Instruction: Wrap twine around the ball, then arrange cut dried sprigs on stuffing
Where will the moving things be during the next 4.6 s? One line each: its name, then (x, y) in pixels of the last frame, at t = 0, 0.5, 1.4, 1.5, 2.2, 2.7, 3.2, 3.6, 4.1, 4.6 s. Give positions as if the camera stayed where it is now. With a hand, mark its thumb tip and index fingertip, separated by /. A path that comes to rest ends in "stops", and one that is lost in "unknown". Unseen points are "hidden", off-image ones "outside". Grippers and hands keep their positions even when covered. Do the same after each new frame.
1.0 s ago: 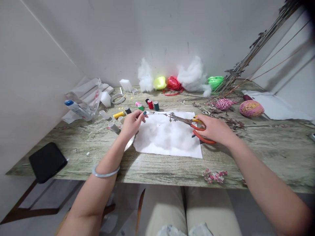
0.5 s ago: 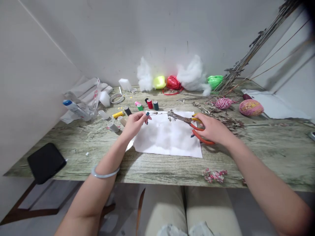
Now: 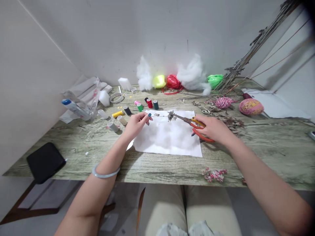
small dried sprig: (162, 116) (162, 114) (163, 114) (164, 115) (164, 115) (166, 118) (164, 116) (167, 117) (168, 119) (165, 117)
left hand: (150, 116)/(149, 124) (150, 113)/(151, 121) (152, 114)/(152, 122) (154, 116)/(153, 123) (154, 115)/(154, 123) (154, 119)/(154, 127) (153, 116)/(153, 124) (156, 119)/(156, 126) (155, 123)/(156, 125) (152, 120)/(152, 122)

